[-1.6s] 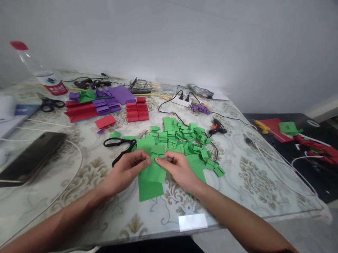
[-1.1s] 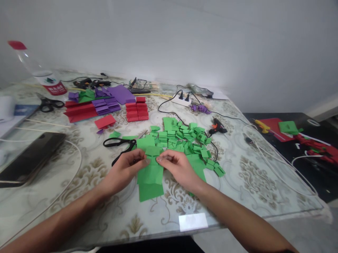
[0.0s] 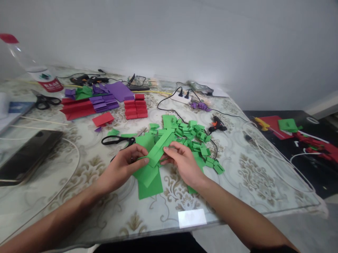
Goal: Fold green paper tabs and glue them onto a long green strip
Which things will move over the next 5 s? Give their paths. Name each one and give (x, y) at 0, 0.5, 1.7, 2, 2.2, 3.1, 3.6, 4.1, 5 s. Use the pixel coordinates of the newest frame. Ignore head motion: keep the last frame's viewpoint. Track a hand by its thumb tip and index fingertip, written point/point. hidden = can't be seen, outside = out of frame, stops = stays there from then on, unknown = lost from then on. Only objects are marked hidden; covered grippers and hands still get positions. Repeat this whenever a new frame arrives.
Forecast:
creased green paper strip: (154, 157) (154, 155) (150, 157) (148, 156) (147, 156) (146, 162) (149, 165) (154, 154) (152, 153)
left hand: (150, 158)/(147, 157) (148, 155)/(147, 151) (146, 153)/(145, 143) (145, 154)/(144, 151) (145, 154)/(144, 153) (145, 161)/(146, 158) (140, 163)/(153, 165) (149, 169)/(153, 161) (149, 160)/(144, 157)
right hand: (162, 147)/(166, 153) (156, 155)/(165, 157) (152, 164)/(155, 157) (152, 168)/(154, 158) (152, 168)/(154, 159) (161, 156)/(162, 150) (158, 157)/(170, 160) (158, 156)/(159, 153) (154, 165)/(157, 158)

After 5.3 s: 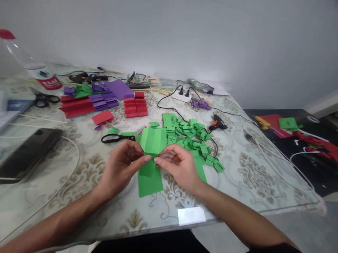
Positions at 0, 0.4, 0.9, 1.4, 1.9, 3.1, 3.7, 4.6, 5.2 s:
creased green paper strip: (152, 152) (152, 153) (152, 150) (154, 157) (153, 160) (152, 149) (153, 151) (151, 157) (152, 155)
left hand: (149, 156)/(141, 155) (150, 157)/(143, 157) (143, 154)/(148, 158) (149, 160)/(148, 156) (146, 161)/(145, 156) (149, 159)/(146, 154) (147, 159)/(152, 158) (137, 156)/(145, 150) (147, 151)/(143, 159)
right hand: (154, 161)/(162, 156) (156, 156)/(162, 154) (160, 154)/(160, 152) (161, 157)/(155, 156) (161, 158)/(157, 157) (155, 160)/(161, 152) (157, 158)/(155, 157) (160, 158)/(160, 145) (160, 157)/(167, 152)

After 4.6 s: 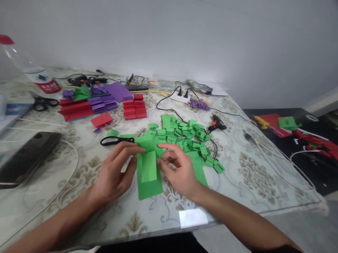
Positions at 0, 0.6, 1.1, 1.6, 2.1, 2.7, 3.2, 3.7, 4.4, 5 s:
creased green paper strip: (149, 159) (151, 157) (152, 156) (153, 156) (148, 164) (149, 156) (151, 155) (151, 157) (151, 152) (152, 159)
left hand: (136, 158)/(144, 152) (146, 153)/(142, 161) (148, 157)/(141, 157) (147, 159)/(145, 156) (143, 154)/(147, 155) (143, 154)/(147, 150) (146, 161)/(141, 156) (149, 162)/(149, 159) (149, 161)/(145, 161) (150, 162)/(146, 162)
right hand: (159, 160)/(158, 147) (159, 159)/(166, 153) (157, 159)/(161, 157) (158, 159)/(163, 144) (159, 162)/(152, 154) (151, 164)/(158, 164) (154, 161)/(153, 157) (154, 162)/(153, 158) (153, 162)/(154, 159) (155, 161)/(156, 161)

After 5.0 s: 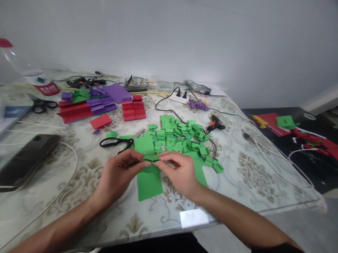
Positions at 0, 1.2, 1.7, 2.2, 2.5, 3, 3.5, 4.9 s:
creased green paper strip: (152, 160) (152, 158) (151, 160) (154, 163) (153, 166) (153, 168) (153, 167) (150, 165)
left hand: (150, 163)/(145, 163) (148, 159)/(144, 161) (149, 159)/(142, 162) (148, 161)/(147, 157) (148, 161)/(147, 159) (147, 162)/(148, 160) (146, 163)/(147, 157) (148, 159)/(143, 153)
right hand: (154, 162)/(155, 162) (153, 162)/(160, 153) (152, 163)/(158, 157) (154, 163)/(154, 158) (154, 164)/(152, 160) (152, 166)/(153, 160) (149, 169)/(155, 156) (152, 167)/(155, 156)

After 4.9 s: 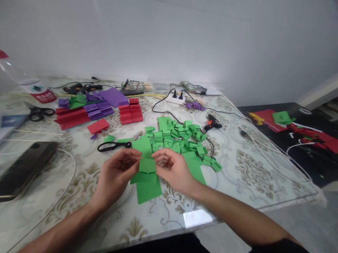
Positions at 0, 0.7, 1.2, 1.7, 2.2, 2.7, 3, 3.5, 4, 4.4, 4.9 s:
creased green paper strip: (147, 167) (146, 167) (148, 168) (147, 169) (147, 169) (147, 171) (147, 171) (144, 158) (143, 158) (141, 155) (143, 161)
left hand: (145, 162)/(141, 156) (145, 162)/(139, 155) (146, 164)/(144, 156) (147, 169)/(149, 158) (147, 169)/(148, 159) (146, 168)/(144, 159) (145, 166)/(145, 159) (141, 158)/(138, 165) (140, 160)/(136, 160) (140, 161)/(135, 158) (145, 165)/(142, 157)
right hand: (149, 169)/(152, 158) (149, 168)/(153, 168) (149, 171)/(152, 171) (146, 172)/(153, 174) (146, 172)/(154, 173) (147, 170)/(160, 173) (147, 170)/(161, 172) (150, 168)/(151, 160) (159, 165)/(151, 166) (148, 169)/(151, 154) (152, 162)/(152, 155)

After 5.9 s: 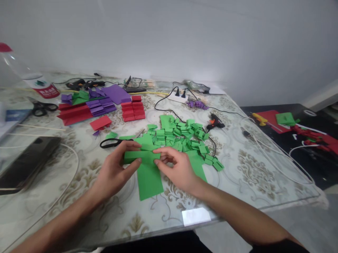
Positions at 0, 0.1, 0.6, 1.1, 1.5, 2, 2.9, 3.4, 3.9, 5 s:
creased green paper strip: (144, 157) (144, 157) (147, 159) (147, 160) (150, 161) (151, 163) (147, 164) (147, 170) (151, 166) (151, 168)
left hand: (141, 158)/(139, 149) (140, 158)/(141, 149) (143, 159)/(148, 154) (143, 160)/(147, 157) (146, 164)/(150, 161) (146, 162)/(150, 161) (144, 158)/(140, 156) (147, 162)/(146, 158) stops
right hand: (156, 161)/(153, 153) (158, 159)/(154, 151) (159, 157)/(155, 152) (158, 158)/(153, 158) (159, 158)/(153, 154) (158, 160)/(150, 156) (162, 157)/(156, 152) (155, 162)/(154, 161) stops

